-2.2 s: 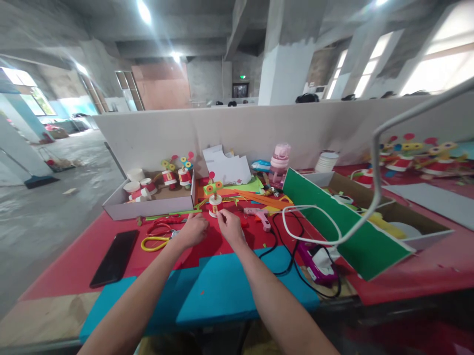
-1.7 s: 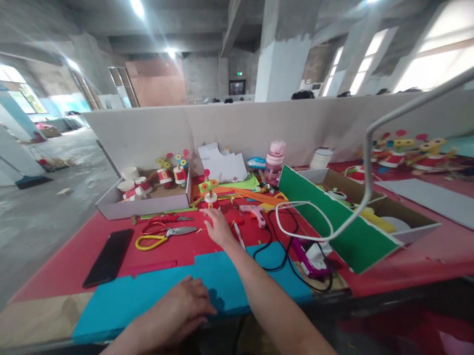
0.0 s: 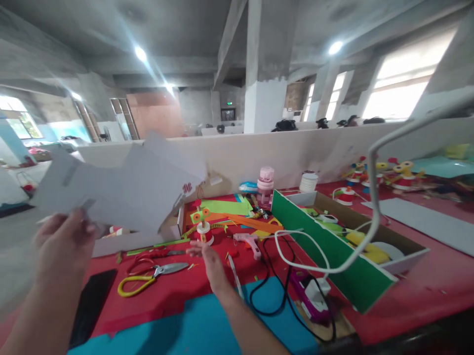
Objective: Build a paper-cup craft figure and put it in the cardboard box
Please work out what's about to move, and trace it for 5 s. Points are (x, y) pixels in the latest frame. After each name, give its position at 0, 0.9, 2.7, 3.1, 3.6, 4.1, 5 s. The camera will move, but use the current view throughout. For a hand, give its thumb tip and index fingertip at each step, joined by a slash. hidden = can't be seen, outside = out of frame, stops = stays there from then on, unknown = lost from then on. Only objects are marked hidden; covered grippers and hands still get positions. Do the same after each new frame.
large brown and white cardboard sheet: (122, 185) (155, 308) (117, 303) (120, 302) (147, 258) (177, 254) (237, 214)
scissors with red and yellow handles: (154, 272) (154, 272) (154, 272) (154, 272) (154, 272) (154, 272) (142, 277)
left hand: (96, 211)/(79, 224) outside/(103, 348) unknown
right hand: (206, 246)/(191, 248) (225, 310)/(210, 306) (182, 322)/(183, 331) (184, 309)/(178, 300) (181, 318)/(181, 323) (197, 311)/(192, 308) (238, 278)/(239, 271)

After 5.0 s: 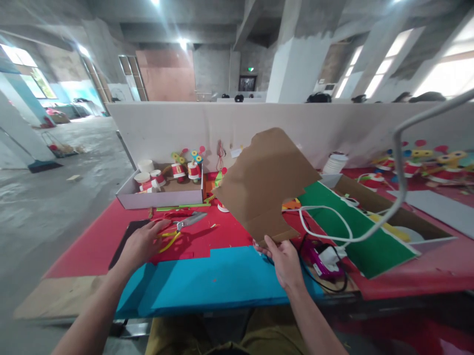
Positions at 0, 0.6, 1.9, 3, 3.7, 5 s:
large brown and white cardboard sheet: (265, 183) (263, 170) (204, 182) (204, 190) (204, 189) (201, 195)
scissors with red and yellow handles: (176, 227) (186, 273) (205, 265) (204, 264) (207, 265) (209, 271)
left hand: (161, 237)/(169, 221) (191, 289)/(190, 282) (194, 279)/(203, 250) (200, 278)/(208, 250) (205, 279)/(211, 251) (207, 286)/(211, 261)
right hand: (265, 236)/(263, 232) (261, 230)/(262, 221) (233, 241)/(231, 226) (233, 240)/(230, 229) (233, 240)/(231, 230) (231, 248)/(229, 237)

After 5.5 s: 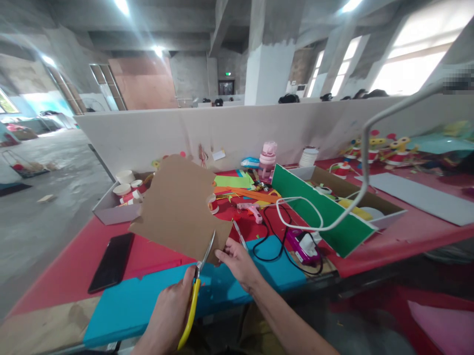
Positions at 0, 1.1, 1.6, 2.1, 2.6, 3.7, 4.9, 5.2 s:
large brown and white cardboard sheet: (180, 207) (181, 208) (176, 224) (175, 226) (184, 231) (184, 247) (137, 188) (203, 140)
scissors with red and yellow handles: (198, 276) (198, 279) (197, 285) (197, 286) (199, 284) (223, 256) (219, 266) (219, 266)
small brown cardboard piece: hidden hidden (216, 260) (215, 262) (218, 260) (243, 250) (225, 204) (212, 216)
left hand: (191, 291)/(197, 272) (187, 297)/(193, 271) (192, 294)/(197, 293) (185, 301)/(194, 294) (193, 296)/(196, 297) (214, 267)/(216, 258) (97, 194)/(92, 193) (178, 143)/(178, 140)
right hand: (212, 251)/(211, 244) (217, 242)/(216, 244) (214, 253)/(215, 255) (213, 255)/(214, 258) (217, 253)/(216, 256) (239, 241)/(238, 241) (226, 198)/(224, 201) (213, 216)/(212, 219)

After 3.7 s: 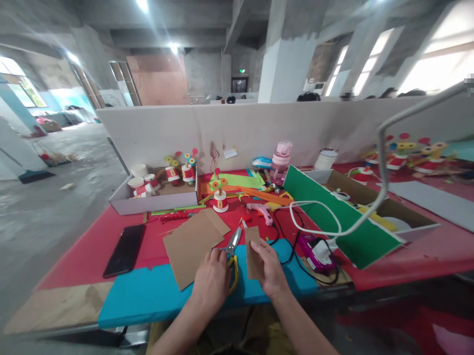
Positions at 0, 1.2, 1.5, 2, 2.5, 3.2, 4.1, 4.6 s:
large brown and white cardboard sheet: (194, 243) (152, 182) (217, 137) (229, 159) stops
scissors with red and yellow handles: (230, 254) (226, 264) stops
small brown cardboard piece: (253, 251) (236, 203) (222, 214) (217, 217) (212, 215) (205, 212) stops
left hand: (222, 265)/(224, 256) (116, 184)/(112, 184) (192, 139)/(193, 136) (212, 155)/(215, 151) (201, 178)/(202, 178) (208, 211)/(208, 215) (213, 216)/(209, 219) (213, 217)/(211, 220)
right hand: (251, 241)/(248, 241) (238, 197)/(235, 200) (224, 214)/(223, 217) (220, 221)/(219, 222) unknown

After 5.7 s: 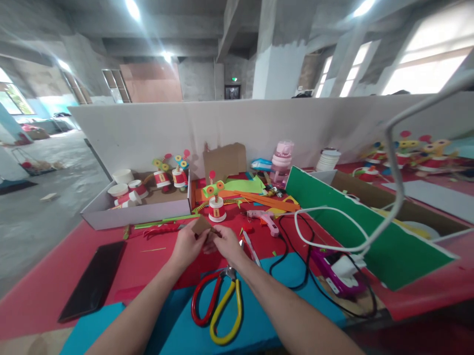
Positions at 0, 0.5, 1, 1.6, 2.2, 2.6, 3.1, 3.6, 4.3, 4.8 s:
scissors with red and yellow handles: (224, 288) (224, 288) (224, 288) (228, 277) (142, 280) (174, 245) (178, 243) (177, 244) (176, 248) (187, 252)
small brown cardboard piece: (203, 228) (202, 227) (236, 203) (237, 207) (208, 229) (208, 235) (211, 233) (210, 234) (210, 230) (224, 216)
left hand: (208, 229)/(205, 232) (197, 219)/(197, 224) (210, 241)/(209, 244) (215, 320)/(227, 289) (141, 308)/(142, 275) (163, 268)/(173, 244) (168, 265)/(175, 244) (168, 265)/(176, 245) (167, 268)/(176, 247) (182, 267)/(187, 247)
right hand: (206, 232)/(207, 235) (204, 233)/(205, 233) (229, 210)/(228, 209) (234, 207)/(232, 205) (211, 232)/(211, 230) (207, 235)/(209, 233) (209, 233)/(209, 231) (209, 233)/(208, 231) (211, 230)/(209, 227) (221, 220)/(222, 211)

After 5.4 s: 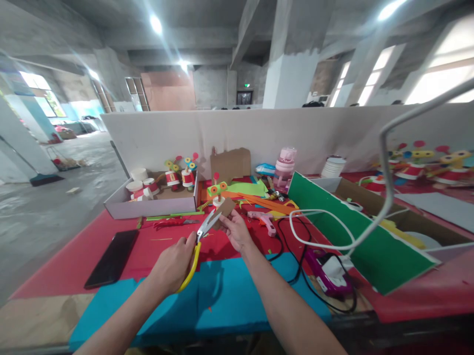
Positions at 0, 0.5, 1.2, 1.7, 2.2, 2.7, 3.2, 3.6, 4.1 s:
small brown cardboard piece: (224, 212) (224, 212) (222, 214) (219, 218) (218, 219) (216, 221) (215, 223) (214, 224) (213, 226)
left hand: (193, 251)/(196, 238) (191, 253)/(195, 241) (192, 258)/(194, 248) (190, 255)/(194, 243) (191, 257)/(195, 246) (194, 256)/(195, 247) (188, 253)/(193, 244) stops
right hand: (220, 216)/(221, 208) (219, 216)/(221, 208) (219, 216)/(220, 209) (213, 223)/(214, 216) (213, 223)/(214, 217) (209, 227)/(211, 222) (208, 230)/(208, 225) stops

